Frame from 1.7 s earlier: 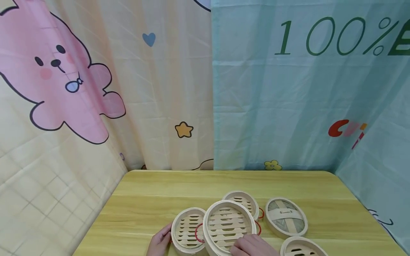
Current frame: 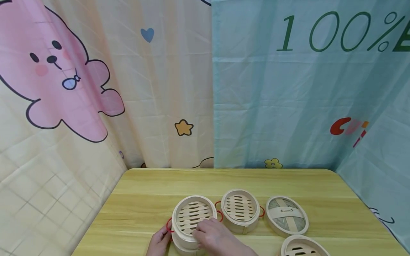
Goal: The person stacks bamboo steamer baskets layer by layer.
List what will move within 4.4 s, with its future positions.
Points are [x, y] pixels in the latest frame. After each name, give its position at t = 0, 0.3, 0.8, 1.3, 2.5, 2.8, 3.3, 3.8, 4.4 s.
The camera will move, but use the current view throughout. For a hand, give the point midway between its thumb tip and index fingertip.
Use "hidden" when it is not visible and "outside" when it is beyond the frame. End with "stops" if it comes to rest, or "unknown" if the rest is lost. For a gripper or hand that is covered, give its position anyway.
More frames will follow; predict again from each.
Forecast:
left hand: [173, 227] [172, 229] [172, 229] [172, 229] [173, 227] [171, 229] [172, 229] [171, 229] [159, 220]

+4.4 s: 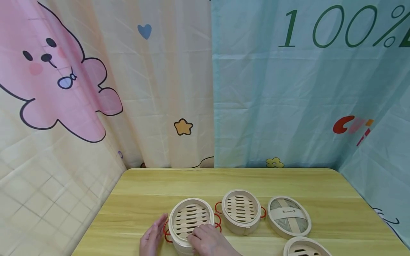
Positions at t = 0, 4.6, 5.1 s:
bamboo steamer basket with red handles: [308, 253] [291, 217] [258, 200]
right hand: [188, 247] [288, 244] [257, 220]

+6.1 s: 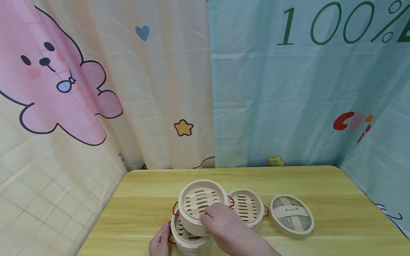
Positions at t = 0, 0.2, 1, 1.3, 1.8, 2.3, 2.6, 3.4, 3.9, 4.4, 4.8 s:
bamboo steamer basket with red handles: [203, 205] [197, 207] [192, 211] stops
right hand: [203, 228] [197, 231] [191, 233] [190, 233] [188, 235] [191, 235] [191, 236] [190, 240] [188, 238] stops

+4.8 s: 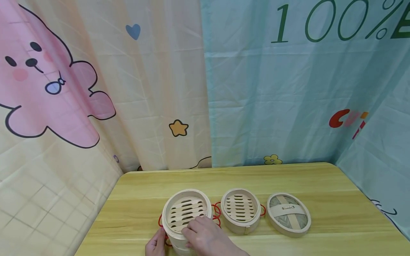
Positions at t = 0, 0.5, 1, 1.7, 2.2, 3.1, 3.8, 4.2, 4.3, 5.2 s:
bamboo steamer basket with red handles: [187, 215] [186, 217] [186, 217] [186, 217] [186, 217] [186, 229] stops
left hand: [165, 229] [164, 229] [164, 228] [164, 227] [163, 227] [164, 228] [164, 228] [161, 226] [158, 224] [158, 215]
right hand: [182, 240] [180, 241] [180, 242] [179, 241] [178, 242] [237, 226] [245, 229] stops

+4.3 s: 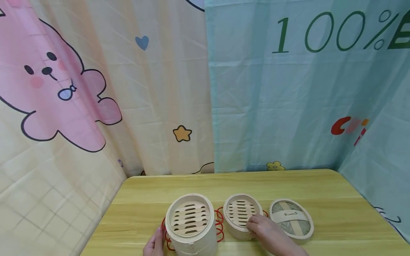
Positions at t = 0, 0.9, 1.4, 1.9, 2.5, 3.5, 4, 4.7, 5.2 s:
bamboo steamer basket with red handles: [243, 215] [243, 215] [242, 215] [238, 188] [212, 175] [188, 198] [188, 201] [186, 206] [186, 206]
left hand: [161, 227] [162, 218] stops
right hand: [250, 233] [247, 234] [246, 230] [240, 203] [217, 193] [197, 217] [198, 222] [198, 226] [197, 227]

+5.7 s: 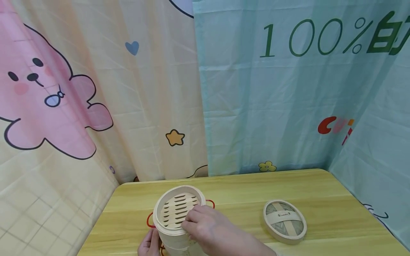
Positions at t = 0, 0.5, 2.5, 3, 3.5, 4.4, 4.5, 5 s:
right hand: [186, 234] [183, 235] [178, 232] [238, 196] [275, 212] [280, 215] stops

